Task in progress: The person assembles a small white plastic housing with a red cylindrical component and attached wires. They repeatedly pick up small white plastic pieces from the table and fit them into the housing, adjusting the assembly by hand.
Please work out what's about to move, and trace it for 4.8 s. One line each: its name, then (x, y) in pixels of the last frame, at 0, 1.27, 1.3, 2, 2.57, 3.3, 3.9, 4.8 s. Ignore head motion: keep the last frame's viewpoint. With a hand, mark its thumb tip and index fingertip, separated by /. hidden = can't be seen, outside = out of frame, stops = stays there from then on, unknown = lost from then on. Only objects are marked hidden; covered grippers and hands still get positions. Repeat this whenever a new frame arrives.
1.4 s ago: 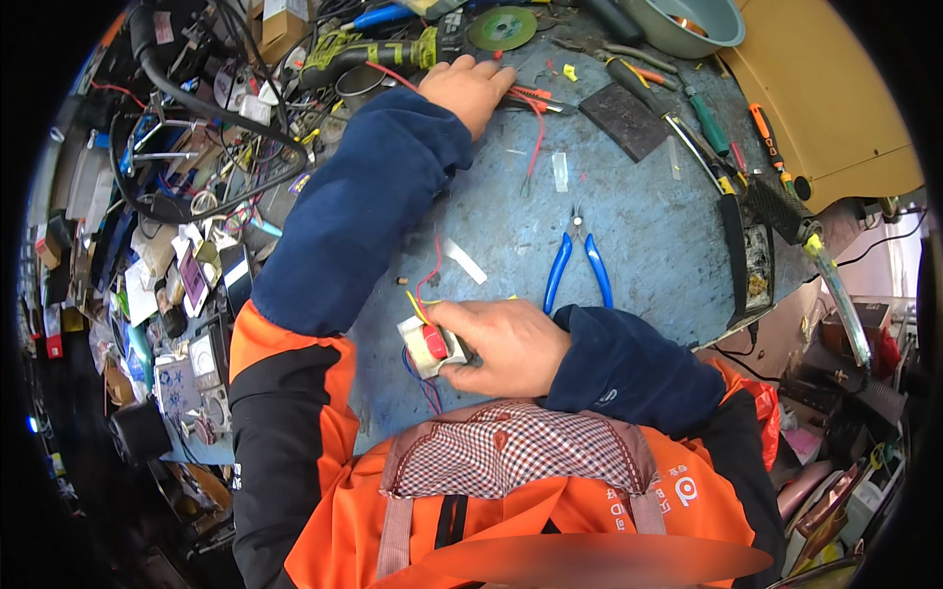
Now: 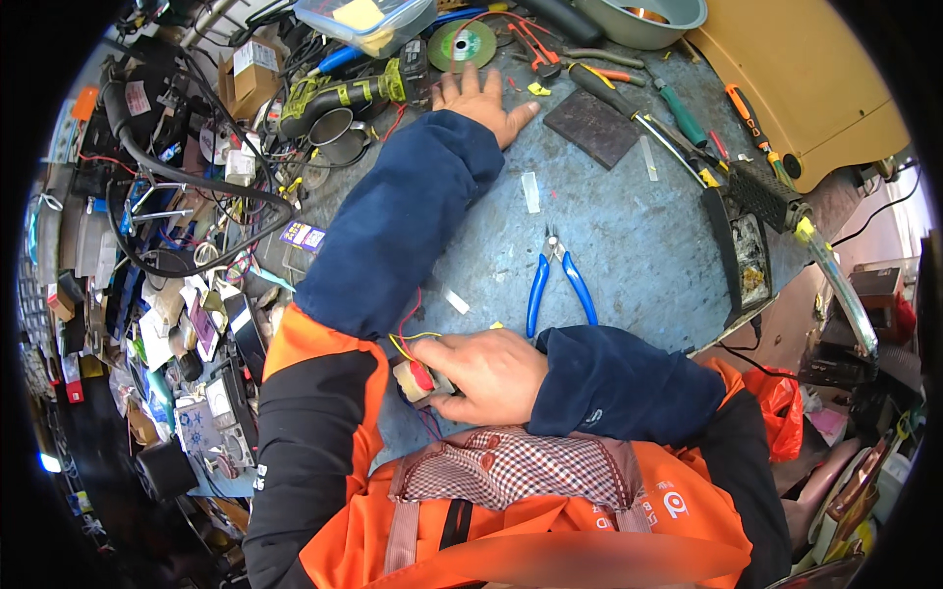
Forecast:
small transformer with red coil and wires: (420, 378) (420, 378) (420, 377) (421, 371) (419, 372) (422, 368) (432, 339) (431, 339)
green abrasive disc: (461, 46) (493, 31) (506, 40) (522, 58) stops
loose red wire: (494, 15) (463, 143) (462, 147) (436, 105) (458, 205) (439, 197) stops
thin E-shaped plate: hidden hidden hidden hidden hidden (352, 130) (401, 354) (418, 346)
left hand: (532, 110)/(489, 71) (458, 17)/(448, 10) (472, 27)/(460, 20) (509, 155)/(492, 115) (463, 195)/(457, 155) (352, 152)/(350, 109) (396, 341)/(390, 327) (409, 342)/(403, 317)
right hand: (441, 398)/(421, 355) (442, 396)/(427, 355) (442, 395)/(427, 354) (442, 395)/(424, 349) (442, 392)/(427, 352) (442, 393)/(428, 351) (447, 366)/(424, 321) (454, 360)/(420, 317)

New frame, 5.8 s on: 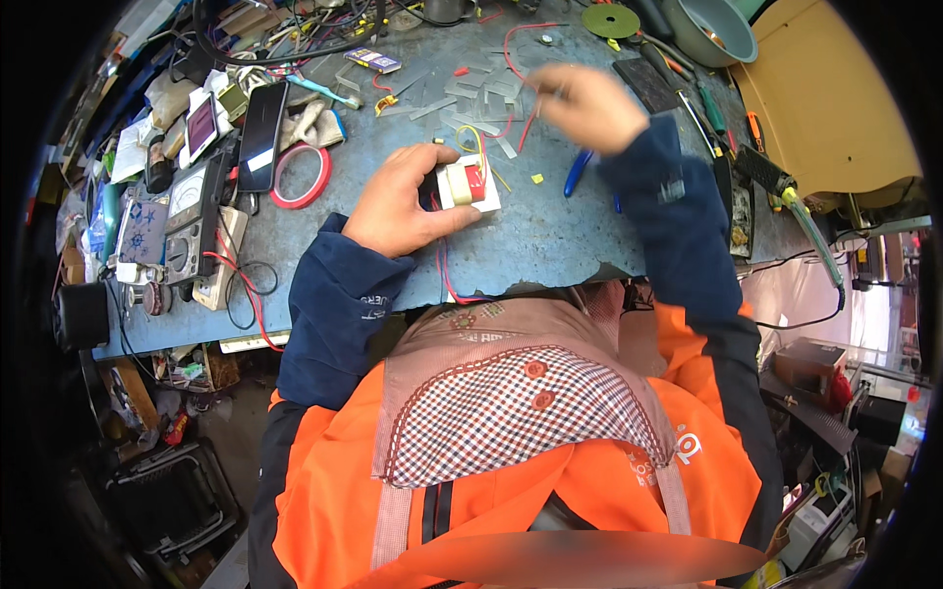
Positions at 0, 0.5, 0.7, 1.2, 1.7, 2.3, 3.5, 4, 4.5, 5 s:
thin E-shaped plate: hidden hidden (587, 72) (502, 184) (496, 180) hidden hidden hidden hidden hidden
thin E-shaped plate: hidden hidden hidden hidden hidden hidden (453, 63) (394, 60) (351, 95) (419, 162)
thin E-shaped plate: hidden hidden hidden hidden hidden hidden hidden (410, 61) (394, 113) (394, 113)
left hand: (469, 214)/(455, 157) (466, 216)/(451, 161) (467, 215)/(452, 158) (462, 215)/(450, 159) (468, 220)/(452, 161) (465, 223)/(452, 156) (453, 82)/(446, 50) (398, 64)/(392, 34) (354, 111)/(348, 80) (399, 141)/(398, 124)
right hand: (537, 118)/(523, 82) (566, 64)/(575, 64) (592, 62)/(588, 65) (510, 181)/(502, 150) (500, 176)/(493, 148) (481, 213)/(463, 151) (462, 205)/(446, 169) (464, 208)/(444, 163) (469, 207)/(452, 158) (474, 206)/(456, 156)

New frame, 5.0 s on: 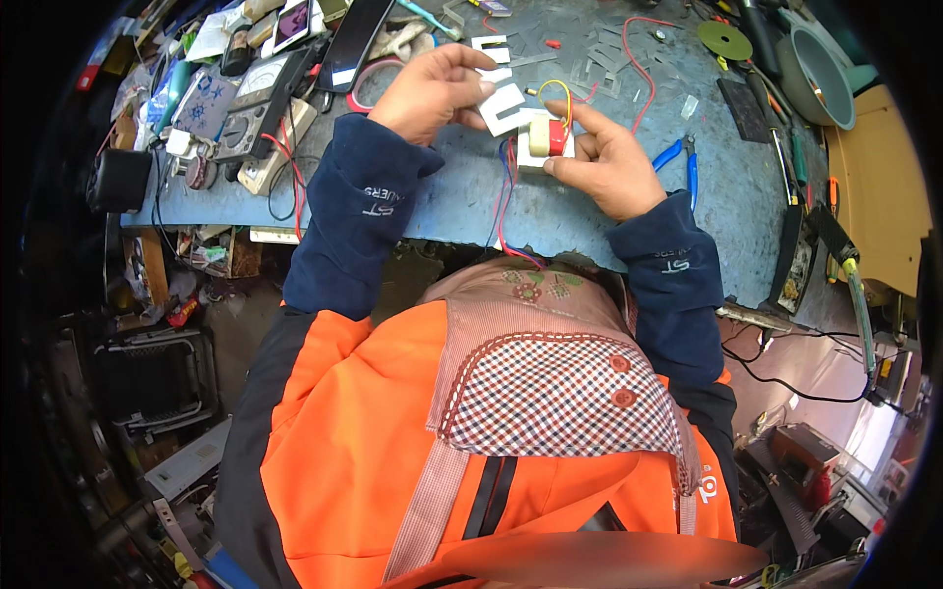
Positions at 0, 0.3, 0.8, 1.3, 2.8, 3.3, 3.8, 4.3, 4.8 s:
thin E-shaped plate: (504, 106) (513, 140) (522, 137) hidden hidden hidden hidden hidden hidden
thin E-shaped plate: (492, 50) (492, 50) (492, 50) (492, 50) (585, 146) (567, 145) hidden hidden hidden
left hand: (490, 80)/(493, 66) (509, 121)/(511, 96) (519, 117)/(514, 98) (531, 153)/(528, 108) (530, 174)/(543, 114) (526, 175)/(538, 105) (522, 179)/(535, 110) (543, 65)/(556, 19) (588, 44)/(576, 29)
right hand: (548, 164)/(542, 112) (546, 164)/(543, 110) (551, 163)/(547, 106) (562, 162)/(550, 100) (593, 140)/(593, 115) (560, 136)/(562, 109) (548, 173)/(554, 111) (542, 171)/(556, 122) (538, 167)/(550, 120)

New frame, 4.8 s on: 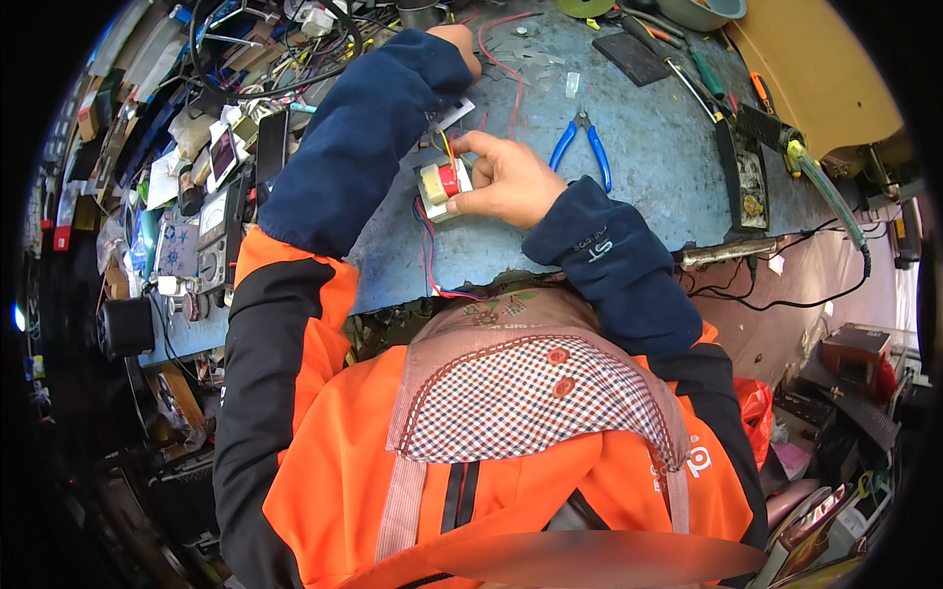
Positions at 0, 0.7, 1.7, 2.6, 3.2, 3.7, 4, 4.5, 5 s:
small transformer with red coil and wires: (443, 184) (450, 184) (455, 178) (463, 173) (453, 183) (454, 185) (451, 189) (446, 188) (439, 187)
thin E-shaped plate: hidden (378, 145) (421, 192) (436, 186) hidden hidden hidden hidden hidden
thin E-shaped plate: hidden hidden hidden hidden hidden hidden hidden (501, 172) (481, 184)
left hand: (468, 72)/(454, 63) (367, 149)/(372, 152) (405, 195)/(408, 184) (424, 183)/(415, 164) (455, 217)/(443, 163) (458, 216)/(450, 163) (456, 218)/(448, 167) (452, 221)/(445, 167) (447, 218)/(439, 166)
right hand: (452, 210)/(451, 163) (454, 208)/(455, 161) (463, 204)/(456, 154) (473, 200)/(461, 147) (484, 204)/(460, 152) (468, 87)/(456, 69) (500, 52)/(509, 46) (516, 167)/(495, 149) (490, 182)/(482, 171)

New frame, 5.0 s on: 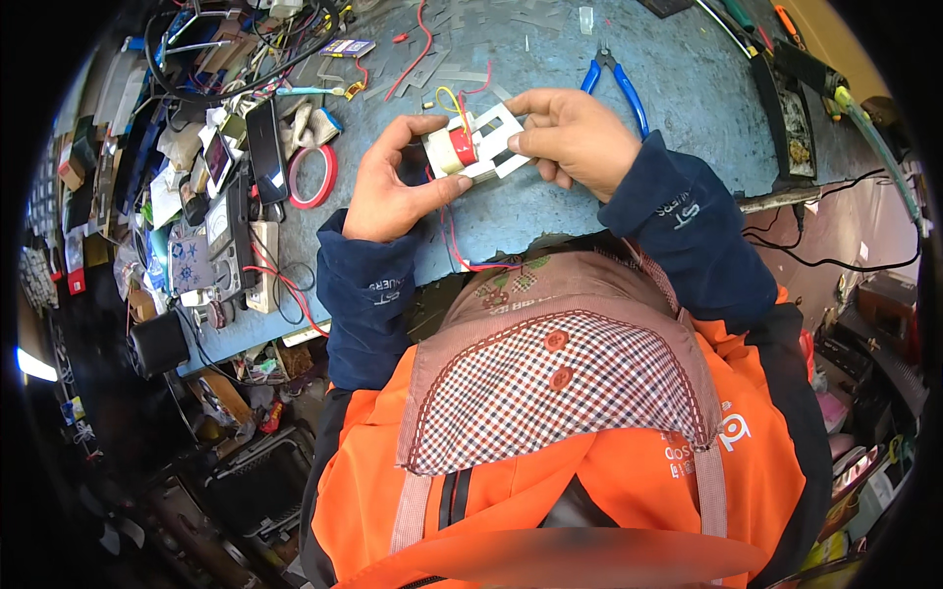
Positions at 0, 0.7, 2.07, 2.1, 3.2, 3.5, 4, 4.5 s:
small transformer with red coil and wires: (452, 149) (454, 147) (463, 144) (463, 143) (468, 142) stops
thin E-shaped plate: hidden hidden hidden hidden (398, 120) (427, 150) (444, 151) hidden
left hand: (466, 182)/(449, 126) (466, 185)/(445, 120) (407, 58)/(408, 31) (413, 57)/(413, 30) (380, 121)/(387, 122) (410, 153)/(418, 163) (437, 148)/(428, 134) (447, 144)/(445, 116)
right hand: (509, 137)/(499, 125) (482, 147)/(469, 105) (475, 176)/(460, 126) (476, 173)/(462, 124) (480, 168)/(463, 121) (480, 167)/(461, 112) (482, 162)/(462, 108) (496, 161)/(463, 103)

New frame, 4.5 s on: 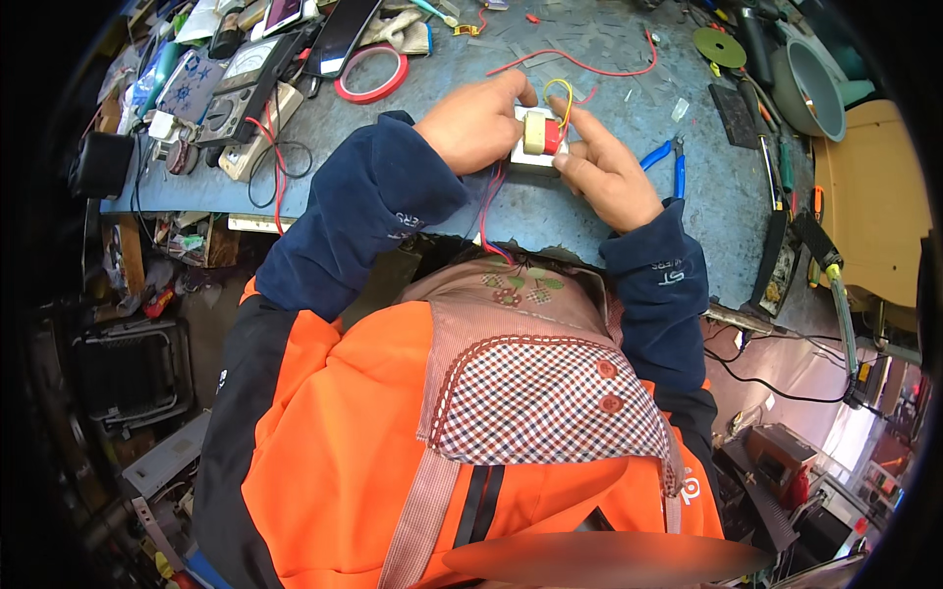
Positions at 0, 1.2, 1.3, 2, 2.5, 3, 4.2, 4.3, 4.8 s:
loose red wire: (592, 69) (535, 58) (559, 32) (626, 98) stops
thin E-shaped plate: hidden hidden hidden (615, 112) (623, 158) (565, 146) (559, 144) stops
left hand: (518, 126)/(527, 104) (532, 171)/(543, 116) (534, 172)/(544, 118) (526, 170)/(536, 116) (526, 169)/(539, 115) (525, 170)/(535, 114) (522, 173)/(538, 111) stops
right hand: (551, 166)/(549, 104) (552, 61)/(553, 44) (564, 45)/(574, 40) (631, 104)/(627, 74) (625, 173)/(618, 120) (573, 139)/(571, 129) (557, 137)/(552, 103) (557, 137)/(552, 103) (554, 136)/(546, 109)

